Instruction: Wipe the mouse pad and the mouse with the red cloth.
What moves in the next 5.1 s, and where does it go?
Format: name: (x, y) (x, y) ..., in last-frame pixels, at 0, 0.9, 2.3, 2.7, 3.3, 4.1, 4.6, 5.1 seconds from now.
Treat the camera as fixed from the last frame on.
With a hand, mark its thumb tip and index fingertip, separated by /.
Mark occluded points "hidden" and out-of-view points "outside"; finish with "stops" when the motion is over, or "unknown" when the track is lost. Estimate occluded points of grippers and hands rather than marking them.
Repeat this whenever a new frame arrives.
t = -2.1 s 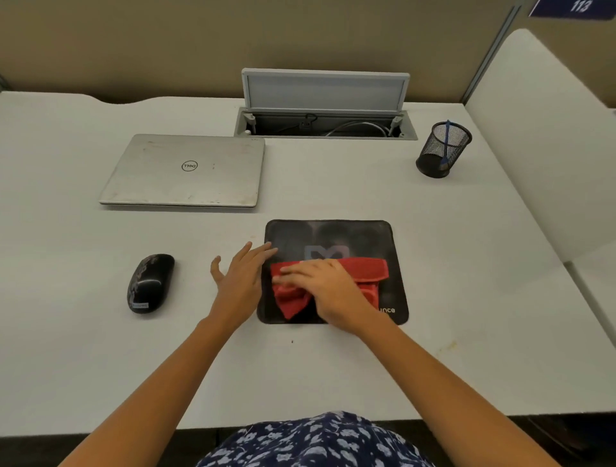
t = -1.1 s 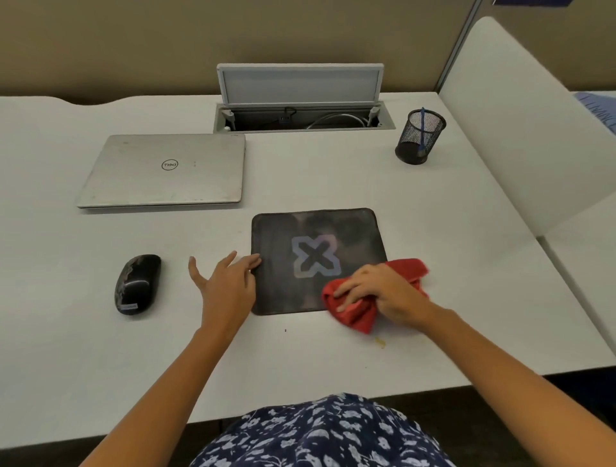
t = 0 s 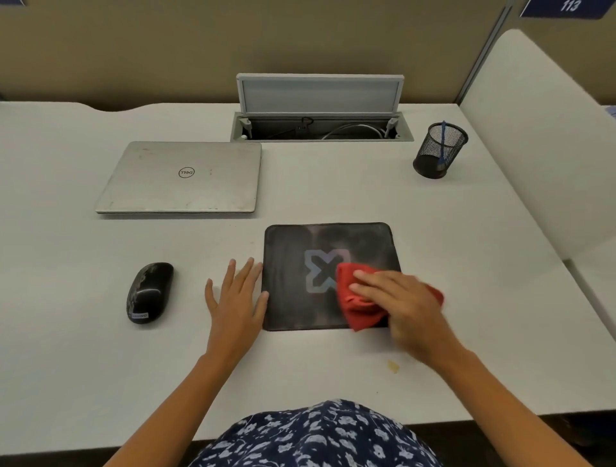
red cloth: (371, 297) (310, 296) (329, 262) (398, 281) (388, 251) (359, 254) (334, 295) (399, 289)
left hand: (266, 287)/(256, 260) (271, 316)/(238, 261) (274, 317)/(262, 251) (275, 315)/(262, 250) (275, 317)/(263, 253) (256, 288)/(264, 251) (262, 287)/(262, 251) (264, 288)/(262, 250)
right hand: (388, 300)/(359, 281) (298, 313)/(264, 300) (325, 254)/(304, 222) (389, 286)/(363, 253) (364, 243)/(354, 210) (332, 240)/(321, 213) (311, 300)/(280, 278) (365, 296)/(344, 257)

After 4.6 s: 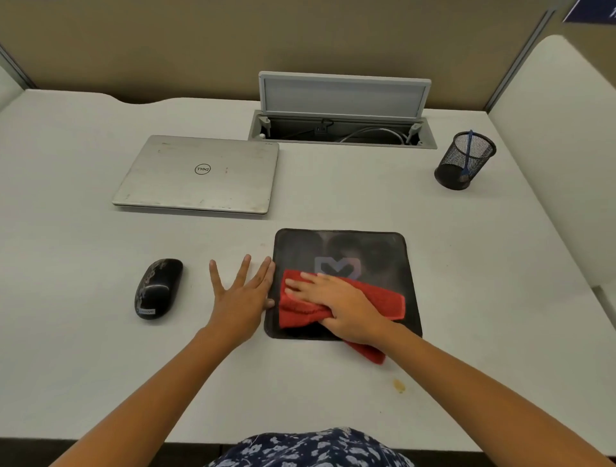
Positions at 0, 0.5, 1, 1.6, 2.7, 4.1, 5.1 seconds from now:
red cloth: (342, 306) (411, 305) (331, 265) (356, 301) (331, 299) (173, 310) (165, 310)
black computer mouse: (159, 288) (159, 288) (159, 288) (159, 288) (159, 288) (150, 286) (137, 293)
left hand: (269, 292)/(272, 255) (271, 293)/(272, 254) (274, 296)/(271, 255) (272, 295)/(269, 255) (207, 295)/(209, 289) (149, 305)/(135, 278) (148, 301)/(136, 287)
right hand: (317, 309)/(288, 285) (374, 309)/(355, 267) (313, 257)/(294, 223) (342, 308)/(310, 276) (316, 292)/(295, 282) (151, 302)/(130, 276) (140, 288)/(140, 284)

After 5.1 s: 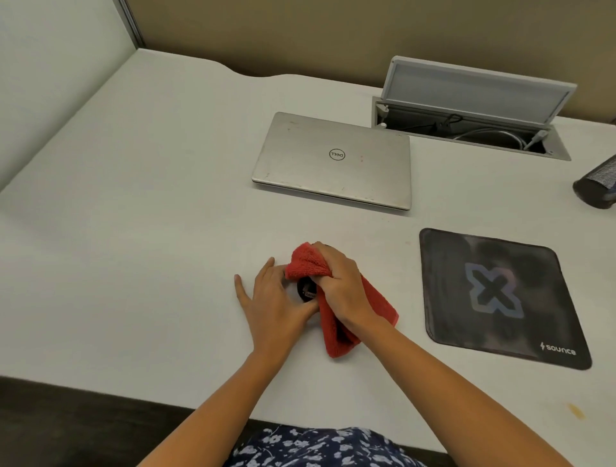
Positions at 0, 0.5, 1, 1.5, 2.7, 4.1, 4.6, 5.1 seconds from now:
red cloth: (339, 300) (346, 310) (352, 315) (380, 343) (359, 317) (346, 321) (342, 309) (348, 273)
black computer mouse: (309, 279) (320, 270) (324, 275) (321, 278) (316, 275) (312, 283) stops
left hand: (320, 289)/(301, 272) (279, 268)/(296, 259) (318, 243)/(335, 248) (319, 243)/(331, 246) (302, 258)/(313, 249) (306, 282)/(298, 257) (312, 284)/(300, 259) (318, 290)/(301, 257)
right hand: (313, 275)/(309, 270) (319, 289)/(299, 276) (340, 313)/(298, 292) (358, 339)/(324, 318) (339, 313)/(309, 282) (322, 295)/(306, 268) (319, 283)/(305, 258) (344, 235)/(337, 225)

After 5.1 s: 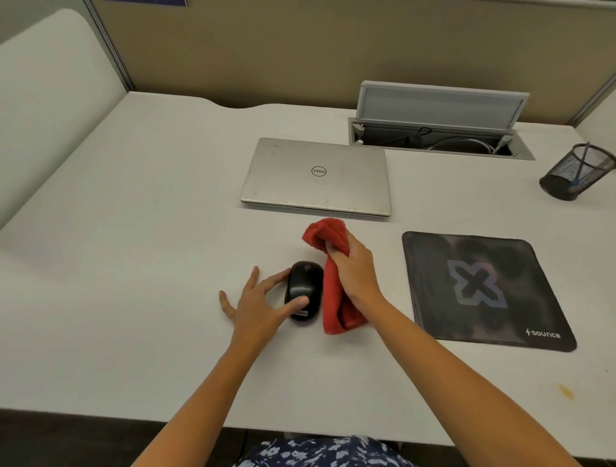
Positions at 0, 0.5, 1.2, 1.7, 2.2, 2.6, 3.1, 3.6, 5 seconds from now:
red cloth: (336, 277) (380, 296) (303, 295) (339, 340) (422, 370) (528, 394) outside outside hidden
black computer mouse: (304, 291) (308, 285) (251, 261) (260, 277) (258, 283) (258, 282) (258, 282) (258, 282) hidden
left hand: (308, 295)/(291, 266) (331, 290)/(293, 259) (271, 258)/(241, 240) (280, 278)/(250, 258) (310, 273)/(294, 247) (408, 290)/(399, 263) (480, 297)/(466, 271) (501, 305)/(480, 277) (495, 307)/(476, 280)
right hand: (329, 243)/(322, 233) (351, 267)/(369, 240) (277, 313)/(243, 304) (339, 359)/(291, 366) (410, 382)/(363, 373) (505, 402)/(463, 361) (607, 395)/(589, 344) (601, 355)/(597, 309) unknown

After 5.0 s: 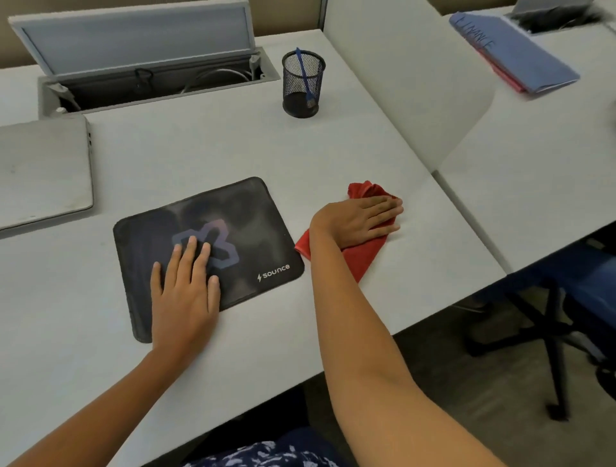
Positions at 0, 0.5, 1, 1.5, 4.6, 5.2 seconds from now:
red cloth: hidden hidden (407, 299) (440, 332) (399, 299) (364, 173)
left hand: (212, 274)/(202, 247) (210, 276)/(201, 247) (211, 276)/(200, 247) (210, 275)/(199, 247) (203, 270)/(195, 243) (204, 239)/(197, 220)

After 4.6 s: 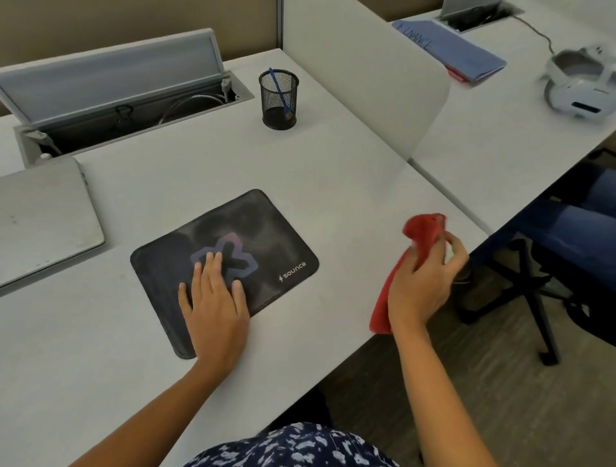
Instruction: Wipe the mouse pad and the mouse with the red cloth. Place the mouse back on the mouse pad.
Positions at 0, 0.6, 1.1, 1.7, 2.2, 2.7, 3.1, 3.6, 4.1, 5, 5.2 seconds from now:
red cloth: (409, 270) (355, 168) (336, 174) (334, 173) (347, 163) stops
black mouse pad with X logo: (225, 266) (225, 266) (225, 266) (225, 266) (225, 266) (225, 266) (229, 263) (231, 263) (202, 195) (195, 192) (195, 192)
left hand: (229, 281)/(215, 258) (223, 252)/(211, 237) (221, 250)/(212, 239) (221, 247)/(212, 238) (221, 248)/(212, 237) (218, 253)/(212, 238) (172, 287)/(147, 277) (150, 285)/(141, 287) (123, 209)/(116, 211) (108, 210)/(95, 205) (75, 246)/(59, 233)
right hand: (419, 243)/(438, 231) (322, 146)/(334, 128) (318, 162)/(331, 151) (306, 168)/(315, 158) (318, 169)/(318, 140) (301, 175)/(305, 147) (286, 216)/(286, 196) (284, 211)/(282, 211) (256, 156)/(256, 153) (218, 158)/(220, 149) (169, 196)/(166, 185)

